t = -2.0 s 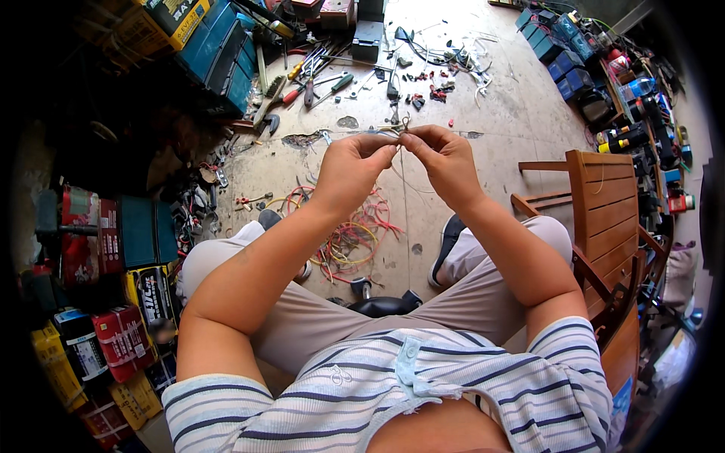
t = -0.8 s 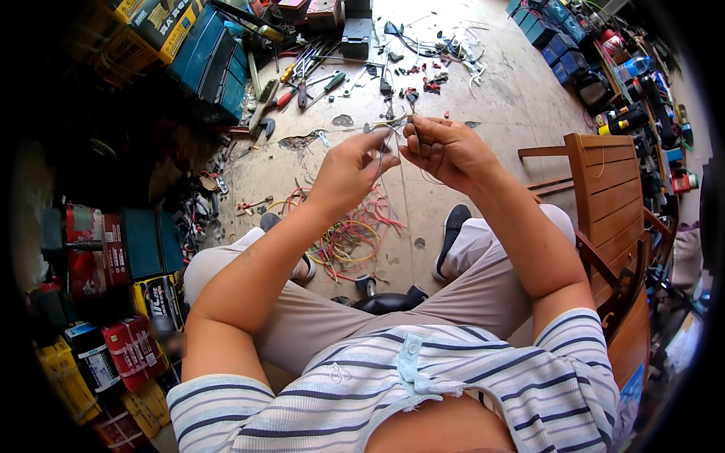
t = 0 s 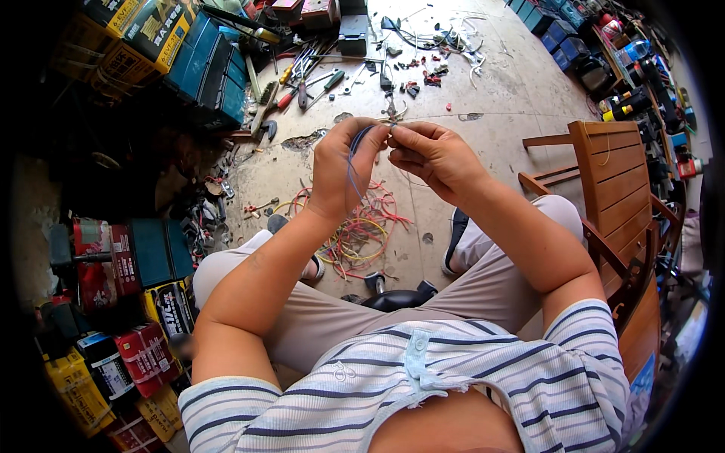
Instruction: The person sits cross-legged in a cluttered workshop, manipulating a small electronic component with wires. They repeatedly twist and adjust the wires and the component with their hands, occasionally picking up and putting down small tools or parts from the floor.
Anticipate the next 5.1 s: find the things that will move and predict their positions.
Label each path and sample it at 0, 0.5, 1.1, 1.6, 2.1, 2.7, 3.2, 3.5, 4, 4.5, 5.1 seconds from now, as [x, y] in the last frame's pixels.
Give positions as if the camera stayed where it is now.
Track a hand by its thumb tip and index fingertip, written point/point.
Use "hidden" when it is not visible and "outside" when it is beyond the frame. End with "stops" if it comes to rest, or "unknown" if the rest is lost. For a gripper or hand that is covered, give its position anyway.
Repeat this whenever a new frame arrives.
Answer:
small dark blue component with thin wires: [390, 130] [377, 152] [394, 145] [386, 151] [382, 149] [386, 148] [383, 149] [384, 147] [384, 146] [386, 149] [388, 155]
left hand: [384, 131]/[383, 129] [357, 121]/[370, 152] [329, 107]/[370, 135] [367, 151]/[377, 149] [371, 152]/[371, 149] [378, 154]/[377, 152] [378, 149]/[380, 153] [373, 147]/[377, 152] [372, 144]/[377, 154] [377, 149]/[381, 158] [378, 153]/[381, 162]
right hand: [402, 130]/[393, 134] [387, 150]/[383, 152] [400, 139]/[397, 148] [395, 148]/[390, 155] [395, 146]/[386, 152] [398, 141]/[390, 143] [393, 153]/[394, 143] [395, 149]/[392, 139] [395, 149]/[391, 139] [395, 148]/[391, 148] [393, 152]/[391, 153]

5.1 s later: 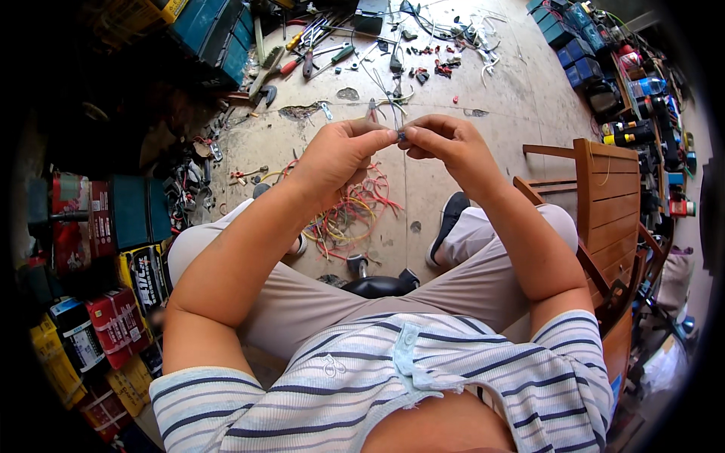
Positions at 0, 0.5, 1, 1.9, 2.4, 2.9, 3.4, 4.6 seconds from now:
small dark blue component with thin wires: [401, 136] [409, 148] [414, 150] [401, 140] [398, 142] [397, 140] [400, 140] [405, 139]
left hand: [392, 133]/[393, 142] [404, 148]/[402, 153] [408, 152]/[404, 156] [394, 143]/[392, 146] [388, 143]/[386, 151] [393, 142]/[391, 145] [386, 143]/[388, 135] [389, 143]/[400, 133]
right hand: [408, 134]/[403, 135] [410, 134]/[407, 138] [414, 123]/[410, 134] [411, 137]/[403, 141] [409, 139]/[400, 145] [406, 140]/[402, 146] [408, 140]/[405, 148] [410, 148]/[410, 150]

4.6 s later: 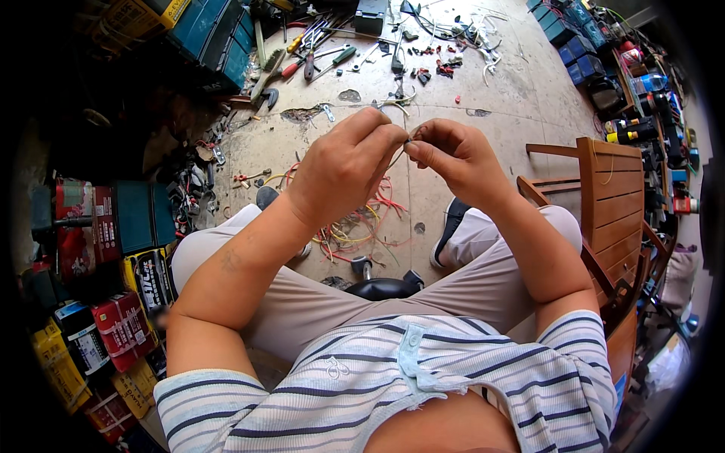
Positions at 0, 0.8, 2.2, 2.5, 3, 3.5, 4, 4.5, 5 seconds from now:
small dark blue component with thin wires: [407, 142] [399, 152] [387, 131] [381, 132] [389, 134] [386, 129] [380, 129] [385, 130] [391, 126]
left hand: [391, 146]/[401, 136] [397, 153]/[393, 155] [382, 130]/[377, 136] [377, 130]/[371, 137] [383, 130]/[384, 131] [386, 134]/[384, 130] [388, 138]/[387, 138] [384, 137]/[392, 141] [381, 133]/[389, 138]
right hand: [411, 151]/[412, 152] [411, 154]/[416, 148] [397, 143]/[404, 132] [395, 138]/[401, 136] [394, 152]/[394, 153] [400, 150]/[400, 151] [399, 148]/[399, 152] [408, 137]/[412, 139] [407, 133]/[397, 127]

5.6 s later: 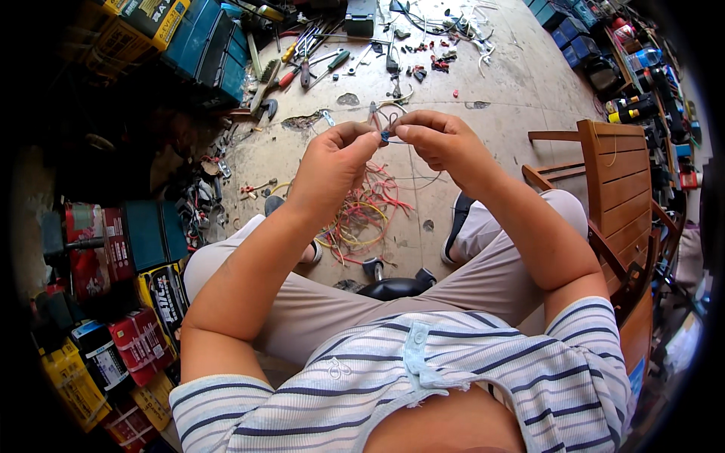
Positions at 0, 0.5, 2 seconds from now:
left hand: [377, 136]/[379, 142] [393, 143]/[389, 152] [373, 129]/[373, 133]

